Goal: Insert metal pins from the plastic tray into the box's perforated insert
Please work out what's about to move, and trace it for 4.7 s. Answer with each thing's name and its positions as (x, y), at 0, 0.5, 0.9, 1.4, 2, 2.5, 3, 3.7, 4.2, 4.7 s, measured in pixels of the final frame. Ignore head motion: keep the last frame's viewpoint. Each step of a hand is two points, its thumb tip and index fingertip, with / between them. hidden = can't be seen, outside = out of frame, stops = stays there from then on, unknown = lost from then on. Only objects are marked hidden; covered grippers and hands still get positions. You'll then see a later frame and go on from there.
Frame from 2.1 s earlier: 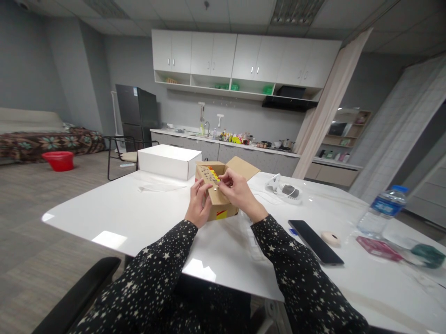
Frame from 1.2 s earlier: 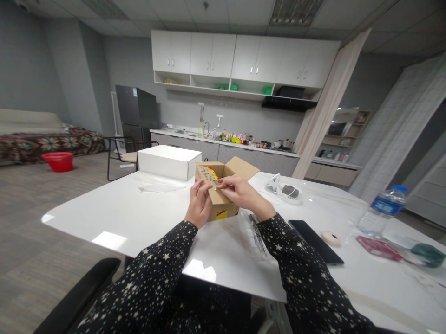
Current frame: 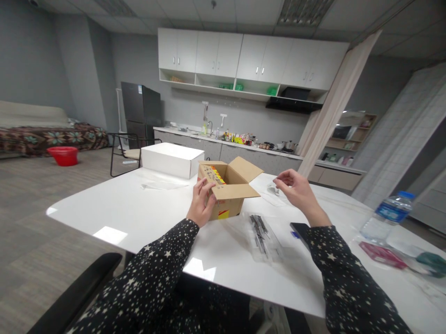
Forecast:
thin metal pin: hidden hidden hidden hidden hidden hidden (258, 226) (263, 217) (261, 220) (263, 207)
right hand: (273, 181)/(276, 182) (266, 218)/(265, 219) (266, 228)/(258, 230) (263, 230)/(258, 231) (263, 226)/(261, 230) (262, 227)/(262, 231) (263, 231)/(264, 231) (265, 216)/(261, 213) (262, 225)/(261, 222) (264, 202)/(265, 204)

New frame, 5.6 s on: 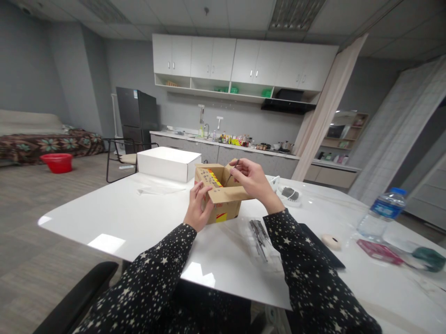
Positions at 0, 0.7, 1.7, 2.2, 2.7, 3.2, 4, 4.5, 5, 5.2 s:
right hand: (229, 169)/(230, 168) (226, 175)/(225, 162) (227, 174)/(222, 161) (223, 177)/(220, 165) (225, 176)/(223, 164) (224, 177)/(220, 165) (226, 177)/(223, 166) (226, 177)/(223, 165) (226, 177)/(223, 165) (223, 180)/(217, 168)

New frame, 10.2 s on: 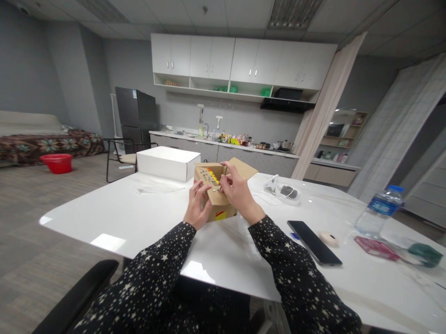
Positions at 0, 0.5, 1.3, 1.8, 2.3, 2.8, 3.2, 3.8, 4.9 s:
thin metal pin: (224, 175) (226, 175) (225, 176) (222, 177) (222, 178) (222, 174) (220, 176) (221, 180) (220, 187)
right hand: (222, 177)/(218, 165) (224, 175)/(222, 165) (224, 177)/(220, 165) (222, 178)/(217, 166) (220, 180)/(215, 168) (222, 179)/(218, 161) (230, 179)/(218, 165) (232, 182)/(219, 172) (228, 190)/(216, 190)

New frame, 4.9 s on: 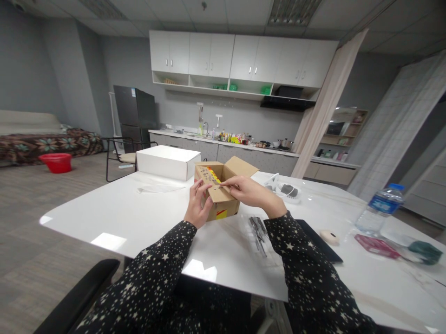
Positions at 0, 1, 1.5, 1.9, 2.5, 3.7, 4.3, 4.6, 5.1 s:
thin metal pin: hidden hidden hidden hidden hidden (268, 216) (269, 211) (267, 206) (270, 192)
right hand: (229, 189)/(217, 189) (235, 185)/(225, 182) (265, 200)/(264, 203) (268, 223)/(261, 217) (269, 231)/(260, 217) (271, 227)/(265, 214) (269, 210)/(264, 204) (267, 207)/(261, 197) (271, 190)/(268, 183)

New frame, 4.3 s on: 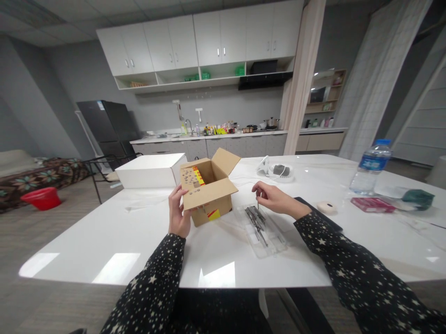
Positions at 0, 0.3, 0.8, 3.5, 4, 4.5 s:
open cardboard box: (209, 190) (209, 190) (208, 189) (205, 192) (203, 194) (200, 194)
thin metal pin: (259, 200) (256, 196) (255, 181) (257, 189) (253, 189) (253, 189)
right hand: (259, 199)/(253, 194) (256, 197)/(248, 188) (255, 180)/(250, 172) (255, 188)/(254, 176) (252, 188)/(251, 178) (252, 189)/(251, 179)

